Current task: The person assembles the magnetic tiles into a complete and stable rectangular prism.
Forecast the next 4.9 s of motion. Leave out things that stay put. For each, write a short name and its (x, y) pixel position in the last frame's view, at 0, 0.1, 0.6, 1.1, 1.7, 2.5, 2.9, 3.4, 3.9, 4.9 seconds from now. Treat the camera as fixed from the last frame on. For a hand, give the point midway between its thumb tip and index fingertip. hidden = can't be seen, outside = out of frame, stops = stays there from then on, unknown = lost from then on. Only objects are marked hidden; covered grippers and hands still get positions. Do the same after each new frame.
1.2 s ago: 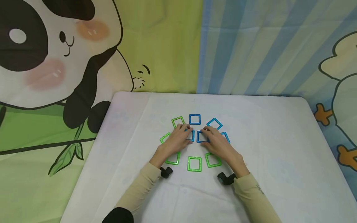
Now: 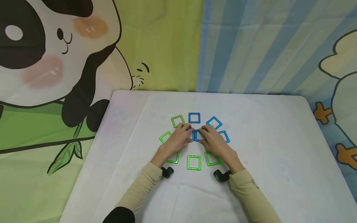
green square magnetic tile: (167, 138) (167, 138) (167, 138) (167, 138) (170, 134) (178, 130) (181, 130) stops
left hand: (192, 134) (192, 134) (170, 137) (168, 137) (172, 134) (180, 129) (182, 129) (182, 126) stops
right hand: (197, 135) (197, 136) (197, 135) (197, 135) (197, 135) (197, 135) (197, 136) (197, 135) (196, 137) (192, 157)

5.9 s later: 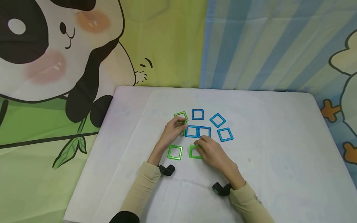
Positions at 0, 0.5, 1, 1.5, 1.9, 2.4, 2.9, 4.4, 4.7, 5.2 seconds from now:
green square magnetic tile: (196, 152) (194, 143) (191, 136) stops
green square magnetic tile: (216, 155) (216, 155) (216, 155) (216, 155) (216, 155) (216, 155) (216, 155) (209, 142) (207, 138) (205, 136)
right hand: (194, 147) (191, 141) (188, 136) (188, 134) (196, 136) (210, 145) (212, 150) (205, 139) (204, 136) (202, 135)

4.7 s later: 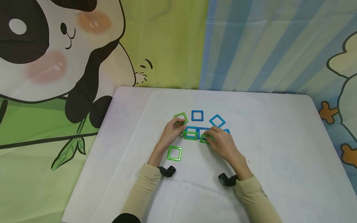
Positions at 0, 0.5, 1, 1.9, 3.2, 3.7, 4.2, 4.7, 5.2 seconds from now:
blue square magnetic tile: (224, 135) (224, 135) (224, 135) (224, 135) (221, 132) (217, 131) (214, 131) stops
right hand: (204, 137) (201, 136) (203, 136) (223, 133) (220, 134) (216, 133) (213, 132) stops

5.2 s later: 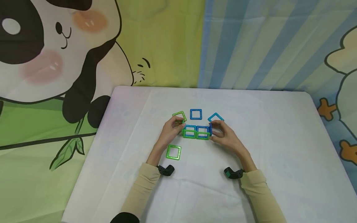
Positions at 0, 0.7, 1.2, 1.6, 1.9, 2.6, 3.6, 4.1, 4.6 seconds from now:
blue square magnetic tile: (202, 131) (202, 131) (203, 132) (203, 136) (202, 139) (192, 142) stops
green square magnetic tile: (184, 128) (183, 128) (184, 128) (186, 125) (189, 123) (191, 122) stops
green square magnetic tile: (190, 134) (190, 134) (190, 134) (190, 133) (189, 132) (185, 129) stops
green square magnetic tile: (202, 136) (202, 136) (203, 136) (201, 140) (197, 142) (185, 142) stops
blue square magnetic tile: (210, 129) (210, 130) (211, 131) (210, 137) (207, 142) (193, 148) stops
left hand: (183, 122) (179, 129) (181, 129) (181, 126) (183, 124) (185, 120) stops
right hand: (209, 131) (208, 131) (210, 132) (210, 138) (208, 144) (198, 151) (210, 126) (214, 118) (215, 119)

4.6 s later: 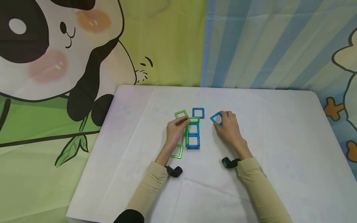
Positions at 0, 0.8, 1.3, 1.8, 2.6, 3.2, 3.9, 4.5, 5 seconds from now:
blue square magnetic tile: (218, 118) (214, 121) (209, 123) (204, 124) (201, 126) stops
right hand: (217, 118) (212, 121) (207, 123) (204, 124) (200, 126) (200, 126) (200, 126) (202, 119) (201, 116)

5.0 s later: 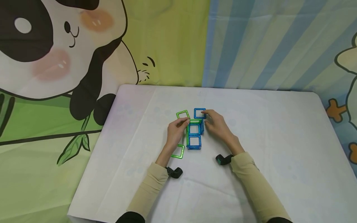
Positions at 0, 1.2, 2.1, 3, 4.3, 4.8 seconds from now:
blue square magnetic tile: (200, 113) (199, 113) (201, 115) (210, 124) (204, 140) (202, 139)
right hand: (203, 116) (199, 113) (203, 115) (206, 124) (203, 140) (202, 141)

